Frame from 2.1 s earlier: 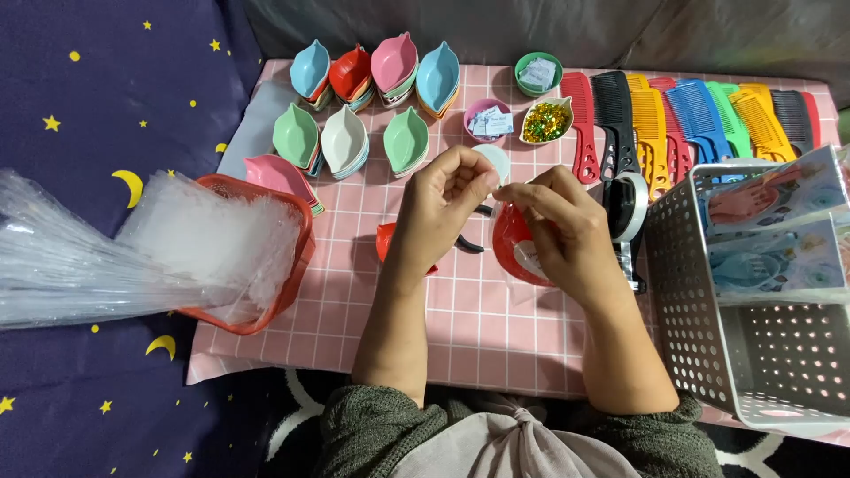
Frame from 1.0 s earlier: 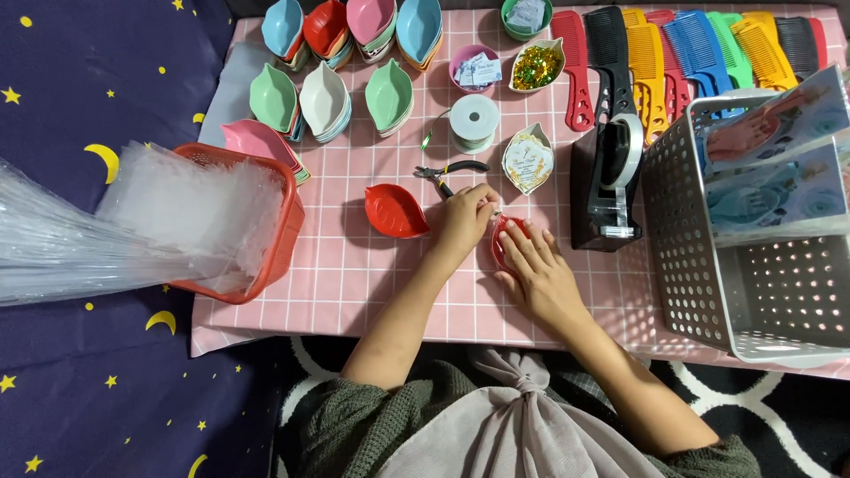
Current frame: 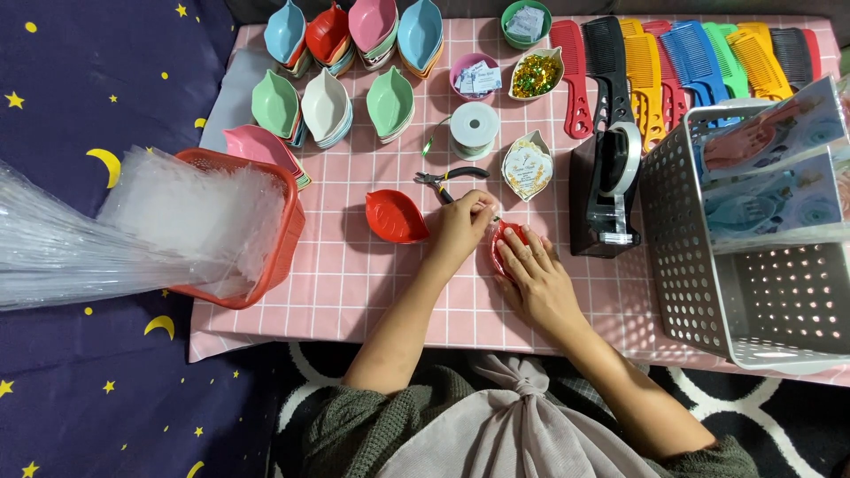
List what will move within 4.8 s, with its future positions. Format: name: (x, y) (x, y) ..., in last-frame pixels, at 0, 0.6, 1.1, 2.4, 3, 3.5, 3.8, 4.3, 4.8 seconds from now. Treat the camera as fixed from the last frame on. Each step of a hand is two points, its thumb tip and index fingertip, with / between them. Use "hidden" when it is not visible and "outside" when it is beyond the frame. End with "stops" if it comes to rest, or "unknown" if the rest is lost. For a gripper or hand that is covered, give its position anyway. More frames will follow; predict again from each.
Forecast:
left hand: (491, 211)/(491, 205) (506, 226)/(512, 213) (504, 224)/(512, 216) (510, 219)/(508, 205) (502, 219)/(507, 203) (503, 211)/(508, 203) (505, 207)/(507, 200) (497, 201)/(501, 194) (498, 222)/(503, 203)
right hand: (497, 276)/(498, 242) (518, 245)/(520, 224) (513, 232)/(512, 225) (512, 229)/(515, 225) (520, 223)/(515, 216) (504, 218)/(503, 211) stops

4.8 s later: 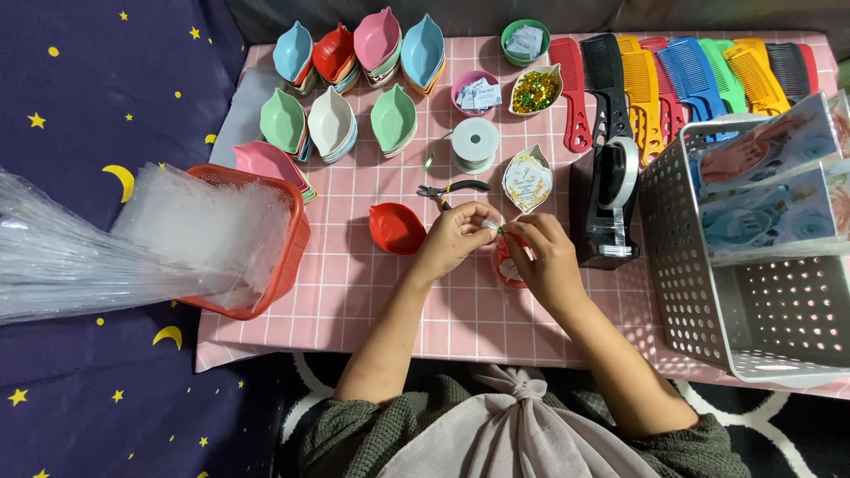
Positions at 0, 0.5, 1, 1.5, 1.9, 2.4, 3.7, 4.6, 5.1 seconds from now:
left hand: (499, 234)/(504, 215) (500, 236)/(507, 216) (500, 234)/(507, 217) (503, 234)/(508, 221) (502, 236)/(512, 223) (497, 226)/(502, 216) (506, 236)/(506, 223) (502, 236)/(503, 228) (494, 212)/(496, 210)
right hand: (506, 235)/(505, 228) (508, 235)/(507, 229) (508, 235)/(509, 232) (509, 236)/(509, 234) (511, 238)/(512, 236) (492, 263)/(517, 226) (497, 270)/(509, 234) (496, 263)/(510, 233) (498, 258)/(495, 225)

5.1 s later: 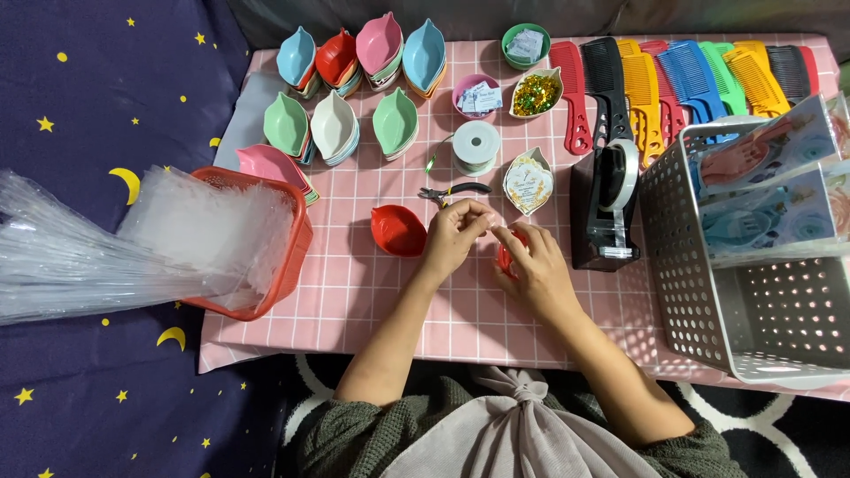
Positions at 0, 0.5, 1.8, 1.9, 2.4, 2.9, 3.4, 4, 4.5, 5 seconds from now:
red leaf dish wrapped in a tied clear bag with heart tag: (511, 254) (510, 254) (508, 256) (507, 255) (515, 250) (514, 255) (542, 301) (797, 310) (760, 293) (757, 290)
left hand: (494, 215)/(496, 213) (498, 231)/(498, 206) (490, 224)/(492, 220) (491, 221)/(493, 219) (478, 214)/(482, 209) (474, 225)/(479, 224) (477, 235)/(482, 234) (472, 237)/(477, 234) stops
right hand: (499, 260)/(495, 227) (499, 260)/(510, 229) (496, 269)/(494, 238) (495, 266)/(492, 236) (497, 262)/(505, 230) (490, 260)/(502, 231) (534, 281)/(542, 272) (836, 298)/(832, 309) (797, 284)/(815, 282) unknown

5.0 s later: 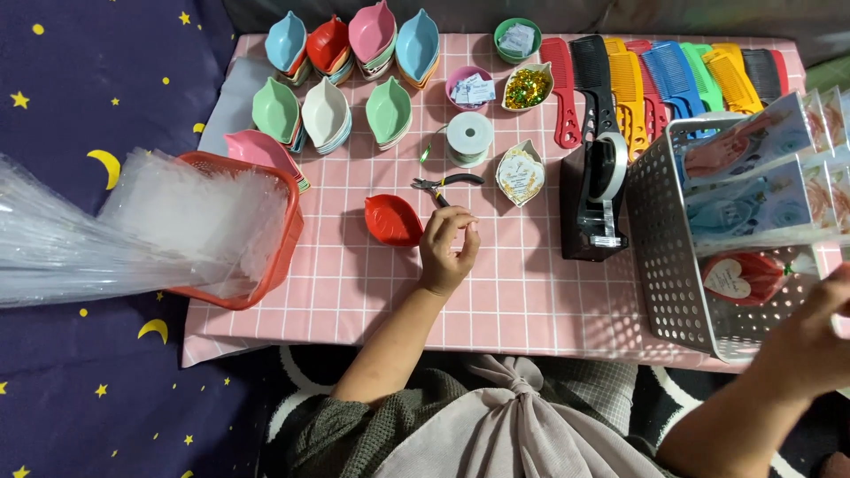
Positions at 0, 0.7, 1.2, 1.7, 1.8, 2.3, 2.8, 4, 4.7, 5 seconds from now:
red leaf-shaped dish: (393, 220) (393, 220) (393, 220) (395, 217) (396, 218) (395, 217) (396, 217) (415, 193) (470, 140) (536, 124)
clear plastic bag: hidden hidden hidden hidden hidden hidden hidden (171, 237) (197, 276) (347, 274)
left hand: (469, 222)/(473, 220) (328, 275)/(323, 271) (238, 225)/(220, 206) (205, 202)/(200, 201) (184, 195)/(182, 198) (84, 244)/(70, 231) (84, 270)/(2, 246) (226, 245)/(216, 248) (213, 242)/(211, 258) (343, 204)/(346, 201)

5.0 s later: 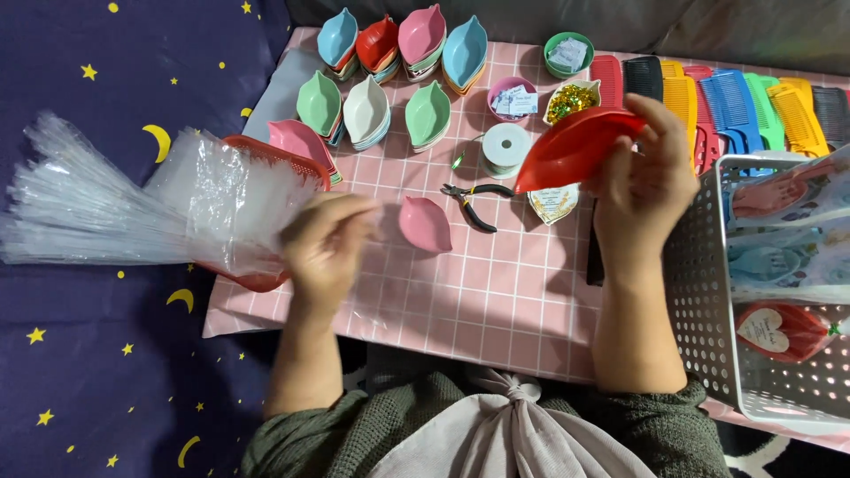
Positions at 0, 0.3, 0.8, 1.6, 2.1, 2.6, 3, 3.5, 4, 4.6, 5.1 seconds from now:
red leaf-shaped dish: (575, 149) (570, 151) (547, 157) (529, 168) (508, 197) (514, 208) (509, 227) (509, 225) (485, 214) (514, 229) (511, 230)
clear plastic bag: (365, 276) (448, 260) (460, 249) (485, 242) (498, 225) (499, 236) (495, 244) (499, 246) (481, 235) (502, 250) (501, 247)
white heart-shaped paper tag: hidden hidden hidden hidden hidden hidden (551, 208) (546, 191) (547, 190) (544, 167) (518, 197)
left hand: (370, 207)/(374, 205) (470, 208)/(479, 206) (487, 197)/(493, 195) (486, 195)/(490, 195) (497, 188)/(502, 182) (497, 239)/(503, 221) (500, 234)/(506, 206) (495, 226)/(500, 218) (478, 212)/(478, 210) (492, 219)/(501, 216) (491, 216)/(502, 211)
right hand: (627, 139)/(634, 98) (627, 138)/(625, 102) (598, 141)/(585, 107) (569, 154)/(552, 123) (536, 170)/(532, 161) (531, 177)/(531, 167) (525, 192)/(523, 189) (560, 191)/(569, 183) (568, 191)/(575, 182) (565, 165)/(557, 154) (535, 184)/(526, 180)

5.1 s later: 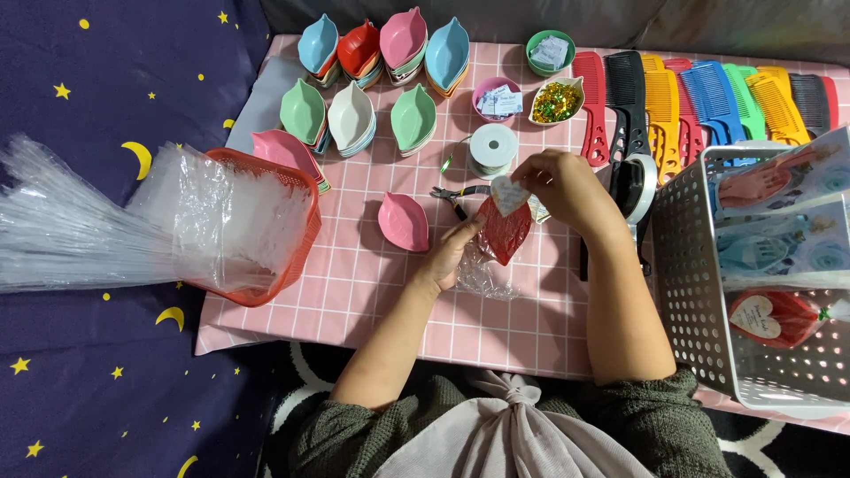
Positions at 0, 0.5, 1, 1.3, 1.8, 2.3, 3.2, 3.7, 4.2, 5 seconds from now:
red leaf-shaped dish: (503, 228) (503, 223) (516, 225) (520, 212) (579, 164) (582, 167) (570, 165) (570, 164) (568, 161) (563, 175)
clear plastic bag: (494, 246) (493, 241) (514, 222) (522, 201) (581, 138) (584, 144) (578, 144) (570, 143) (568, 143) (563, 155)
white heart-shaped paper tag: (509, 195) (499, 226) (511, 232) (511, 220) (567, 179) (574, 180) (562, 179) (561, 178) (558, 172) (554, 185)
left hand: (483, 215)/(493, 210) (478, 210)/(489, 204) (503, 176)/(523, 169) (525, 160)/(550, 167) (542, 155)/(565, 123) (525, 209)/(522, 197) (538, 113)/(548, 111) (543, 109)/(551, 109) (536, 123)/(536, 114) (538, 130)/(544, 116)
right hand: (525, 182)/(515, 178) (507, 198)/(504, 187) (532, 176)/(537, 170) (555, 150)/(565, 141) (646, 107)/(627, 120) (659, 106)/(645, 118) (628, 127)/(626, 132) (590, 126)/(603, 90) (568, 127)/(598, 124) (566, 118)/(573, 103)

